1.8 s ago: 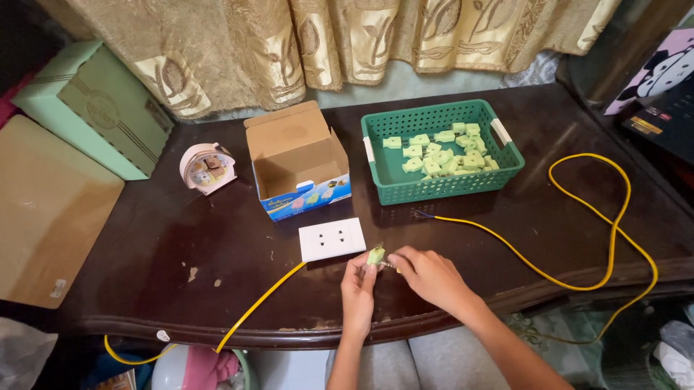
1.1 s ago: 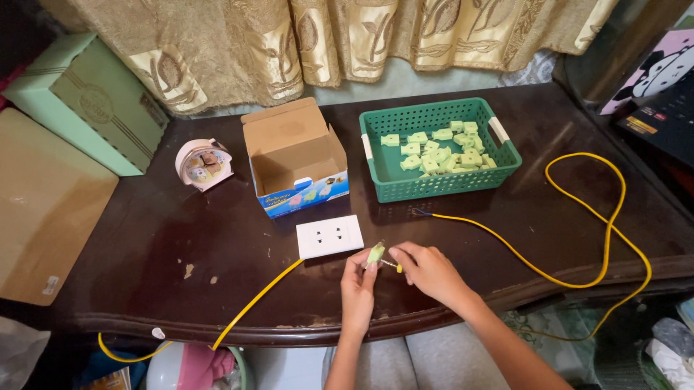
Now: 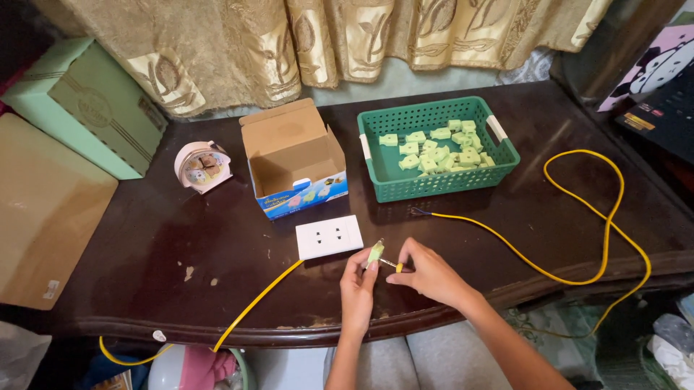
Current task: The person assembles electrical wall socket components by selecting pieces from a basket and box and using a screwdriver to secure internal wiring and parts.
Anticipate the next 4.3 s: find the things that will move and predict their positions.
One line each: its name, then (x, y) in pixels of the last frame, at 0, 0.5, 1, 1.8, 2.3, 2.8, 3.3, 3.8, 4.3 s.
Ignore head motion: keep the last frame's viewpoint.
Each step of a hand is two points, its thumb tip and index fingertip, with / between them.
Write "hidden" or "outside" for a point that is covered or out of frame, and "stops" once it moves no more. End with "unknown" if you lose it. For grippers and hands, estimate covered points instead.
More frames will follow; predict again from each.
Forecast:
yellow and brown screwdriver: (401, 269) (401, 267) (401, 265) (401, 266) (401, 272) (406, 292) (390, 283) (386, 283) (431, 257)
light green plug: (375, 252) (377, 251) (375, 252) (375, 252) (373, 255) (375, 255) (373, 257) (369, 259) (350, 267)
left hand: (375, 262)/(374, 250) (375, 261)/(376, 249) (375, 262)/(375, 250) (374, 262)/(374, 246) (372, 262)/(374, 248) (370, 261)/(376, 248) (366, 263)/(373, 252) (360, 265)/(364, 252) (347, 272)/(342, 254)
right hand: (389, 280)/(407, 267) (391, 254)/(389, 257) (392, 259)/(406, 277) (393, 263)/(397, 273) (388, 277)/(407, 275) (382, 273)/(398, 289) (382, 275)/(383, 291) (385, 270)/(380, 287) (420, 253)/(422, 269)

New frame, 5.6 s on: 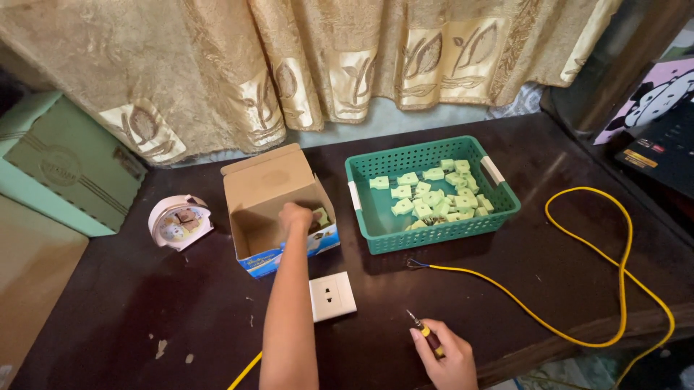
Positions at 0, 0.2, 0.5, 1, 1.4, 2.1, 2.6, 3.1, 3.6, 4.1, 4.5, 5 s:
yellow and brown screwdriver: (428, 336) (428, 336) (429, 338) (431, 342) (432, 342) (425, 324) (421, 314) (399, 311) (393, 317) (377, 323) stops
light green plug: (402, 207) (402, 207) (402, 207) (406, 207) (408, 194) (371, 339) (378, 336) stops
left hand: (320, 216)/(302, 215) (312, 215)/(299, 213) (308, 180)/(306, 188) (402, 212)/(407, 209) (392, 201)/(404, 181) (385, 333)/(373, 312) (386, 341)/(379, 318) (388, 345)/(379, 324) (389, 347)/(380, 328) (390, 343)/(380, 326) (388, 346)/(378, 329) (390, 341)/(380, 323)
right hand: (416, 333)/(418, 327) (415, 333)/(418, 327) (416, 336)/(420, 329) (417, 337)/(421, 331) (419, 338)/(423, 332) (412, 324)/(419, 314) (416, 317)/(417, 292) (399, 306)/(403, 292) (390, 313)/(385, 295) (369, 330)/(357, 296) (379, 314)/(377, 305) (377, 325)/(382, 316)

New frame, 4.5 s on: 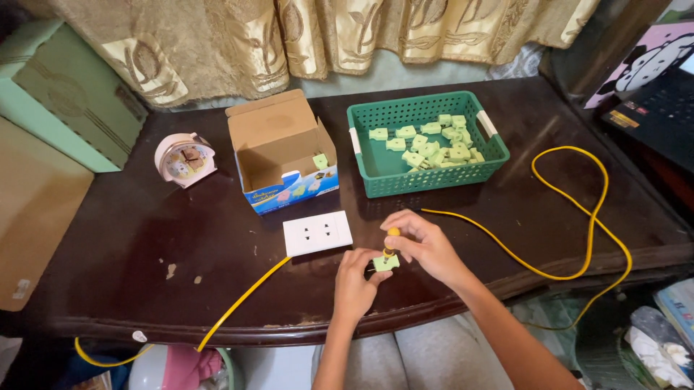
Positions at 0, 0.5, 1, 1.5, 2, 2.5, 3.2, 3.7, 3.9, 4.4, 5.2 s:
left hand: (391, 273)/(382, 259) (393, 270)/(384, 254) (394, 269)/(387, 254) (392, 267)/(386, 252) (392, 268)/(385, 252) (394, 267)/(386, 252) (394, 270)/(386, 254) (394, 269)/(385, 254) (394, 269)/(384, 253) (392, 267)/(385, 251) (391, 261)/(385, 244)
right hand: (387, 240)/(385, 232) (387, 246)/(391, 239) (405, 233)/(389, 214) (402, 233)/(384, 219) (395, 234)/(384, 227) (400, 231)/(391, 226) (407, 224)/(390, 212) (406, 224)/(388, 211) (394, 234)/(397, 225) (395, 230)/(398, 234) (401, 228)/(394, 210)

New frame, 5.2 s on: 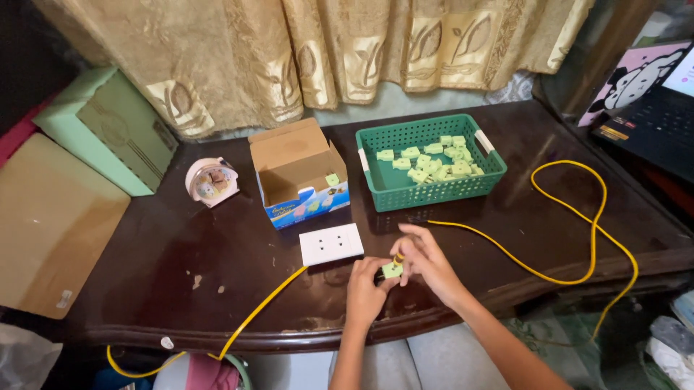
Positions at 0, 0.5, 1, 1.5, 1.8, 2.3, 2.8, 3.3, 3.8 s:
yellow and brown screwdriver: (401, 255) (405, 248) (406, 247) (406, 244) (408, 246) (410, 244) (423, 234) (411, 251) (413, 240)
light green plug: (393, 270) (394, 268) (394, 263) (392, 263) (394, 264) (395, 263) (393, 267) (374, 285) (385, 268)
left hand: (398, 279)/(391, 263) (399, 276)/(392, 260) (399, 275)/(392, 256) (399, 275)/(388, 257) (400, 275)/(390, 259) (401, 275)/(390, 258) (398, 279)/(381, 250) (379, 296)/(366, 269) (392, 280)/(383, 263)
right hand: (405, 244)/(398, 228) (414, 234)/(407, 231) (415, 233)/(409, 226) (418, 231)/(402, 220) (411, 238)/(412, 233) (413, 232)/(409, 227) (449, 213)/(435, 216) (431, 229)/(419, 232) (427, 227)/(419, 226)

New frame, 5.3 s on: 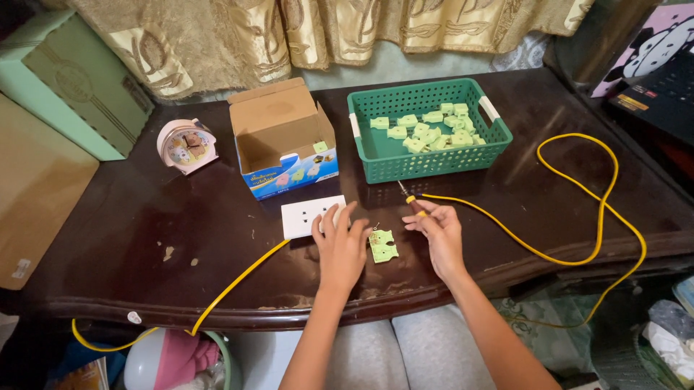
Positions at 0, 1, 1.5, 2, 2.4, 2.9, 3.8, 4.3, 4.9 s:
yellow and brown screwdriver: (416, 208) (400, 226) stops
small metal plug prong: (367, 234) (365, 218) (362, 218) (365, 221) stops
left hand: (371, 230)/(365, 224) (364, 227)/(364, 226) (358, 224)/(355, 215) (364, 229)/(362, 221) (365, 231)/(364, 225) stops
right hand: (419, 220)/(431, 215) (386, 232)/(388, 223) (386, 234)/(389, 226) (388, 236)/(389, 226) (384, 235)/(388, 223) (384, 235)/(392, 228) (386, 235)/(390, 224) stops

